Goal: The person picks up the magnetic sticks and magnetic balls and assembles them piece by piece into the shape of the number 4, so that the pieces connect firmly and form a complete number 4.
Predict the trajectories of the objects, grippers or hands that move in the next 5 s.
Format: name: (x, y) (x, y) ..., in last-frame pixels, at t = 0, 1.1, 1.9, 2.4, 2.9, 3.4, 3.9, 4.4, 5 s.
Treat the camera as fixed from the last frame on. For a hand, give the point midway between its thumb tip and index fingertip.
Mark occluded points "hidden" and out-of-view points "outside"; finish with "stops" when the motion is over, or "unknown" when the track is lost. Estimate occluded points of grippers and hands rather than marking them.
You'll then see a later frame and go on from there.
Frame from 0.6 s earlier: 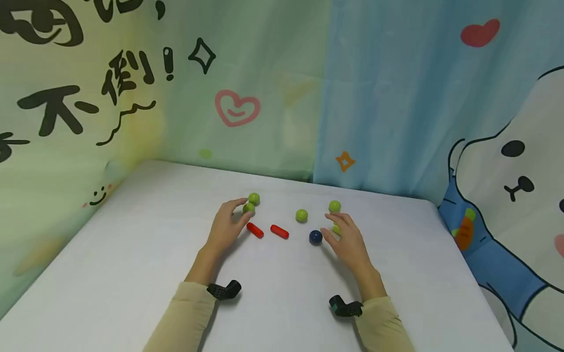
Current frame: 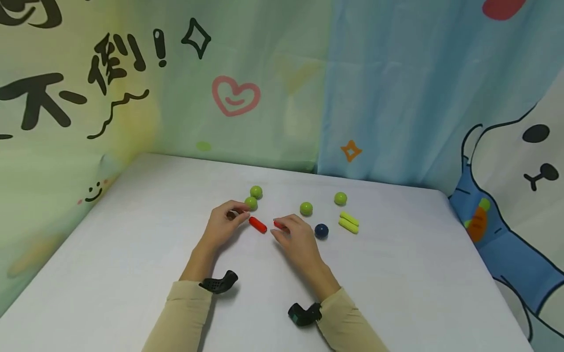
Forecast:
red magnetic stick: (257, 225) (257, 226) (264, 218) (268, 216) (275, 213) (276, 213) stops
left hand: (258, 211) (262, 223) (267, 219) (263, 206) (259, 194) (259, 199) stops
right hand: (281, 225) (272, 228) (276, 218) (278, 216) (286, 212) (287, 212) stops

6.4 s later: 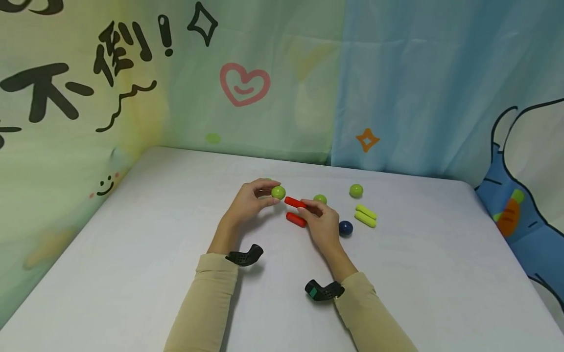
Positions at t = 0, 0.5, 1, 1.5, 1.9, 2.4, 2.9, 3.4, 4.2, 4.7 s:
red magnetic stick: (295, 202) (296, 202) (293, 202) (292, 201) (295, 201) (299, 196) (292, 196) (270, 202) (270, 223) (271, 224)
green magnetic ball: (279, 193) (279, 194) (278, 192) (284, 187) (288, 186) (293, 180) (289, 179) (268, 185) (274, 205) (274, 207)
left hand: (287, 193) (288, 195) (287, 192) (291, 184) (297, 186) (303, 185) (297, 182) (276, 193) (281, 214) (283, 216)
right hand: (306, 204) (306, 203) (303, 205) (302, 205) (303, 204) (307, 201) (303, 203) (316, 198) (324, 202) (325, 202)

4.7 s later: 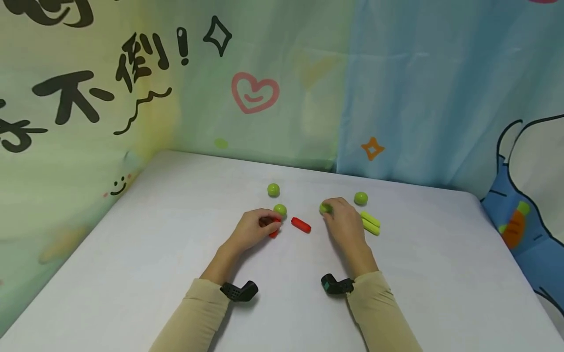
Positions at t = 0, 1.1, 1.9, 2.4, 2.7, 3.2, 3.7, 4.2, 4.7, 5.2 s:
green magnetic ball: (326, 208) (302, 229) (276, 244) (274, 245) stops
right hand: (330, 208) (307, 226) (283, 242) (281, 244) (281, 243) (281, 243) (281, 243) (281, 243) (281, 241) (306, 224)

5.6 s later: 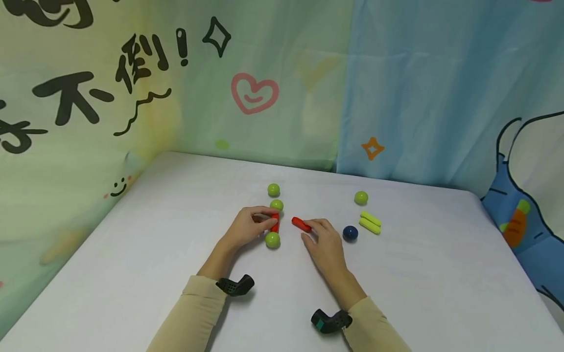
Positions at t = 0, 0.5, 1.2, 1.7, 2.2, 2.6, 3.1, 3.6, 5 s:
red magnetic stick: (301, 225) (301, 228) (292, 232) (288, 235) (288, 235) (288, 235) (288, 236) (283, 235) (283, 235)
green magnetic ball: (273, 190) (273, 190) (273, 190) (273, 190) (273, 190) (273, 190) (273, 190) (273, 190) (285, 198)
left hand: (285, 216) (284, 216) (282, 213) (282, 212) (282, 211) (282, 211) (282, 211) (282, 211) (276, 208)
right hand: (310, 226) (310, 227) (302, 231) (299, 233) (298, 234) (298, 234) (298, 235) (305, 208) (288, 196)

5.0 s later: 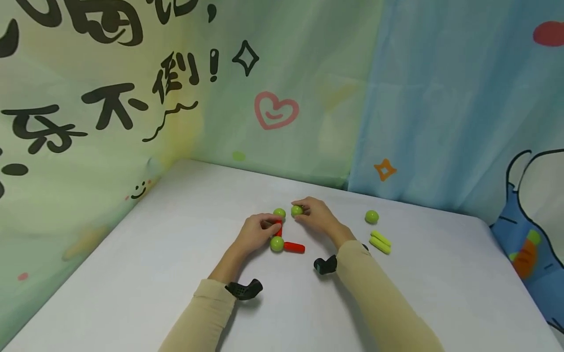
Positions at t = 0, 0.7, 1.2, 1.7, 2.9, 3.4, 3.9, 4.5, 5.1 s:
green magnetic ball: (297, 211) (312, 236) (317, 251) (314, 250) stops
right hand: (300, 210) (316, 234) (320, 250) (318, 249) (318, 248) (318, 248) (318, 249) (322, 243) (393, 227)

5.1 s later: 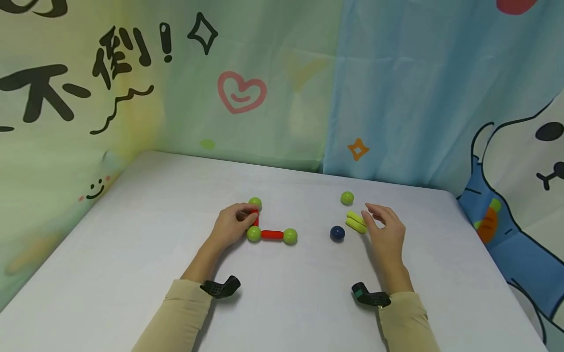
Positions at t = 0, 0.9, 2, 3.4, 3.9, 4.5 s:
yellow-green magnetic stick: (356, 225) (354, 225) (355, 218) (294, 214) stops
right hand: (367, 207) (363, 224) (359, 215) (301, 207) stops

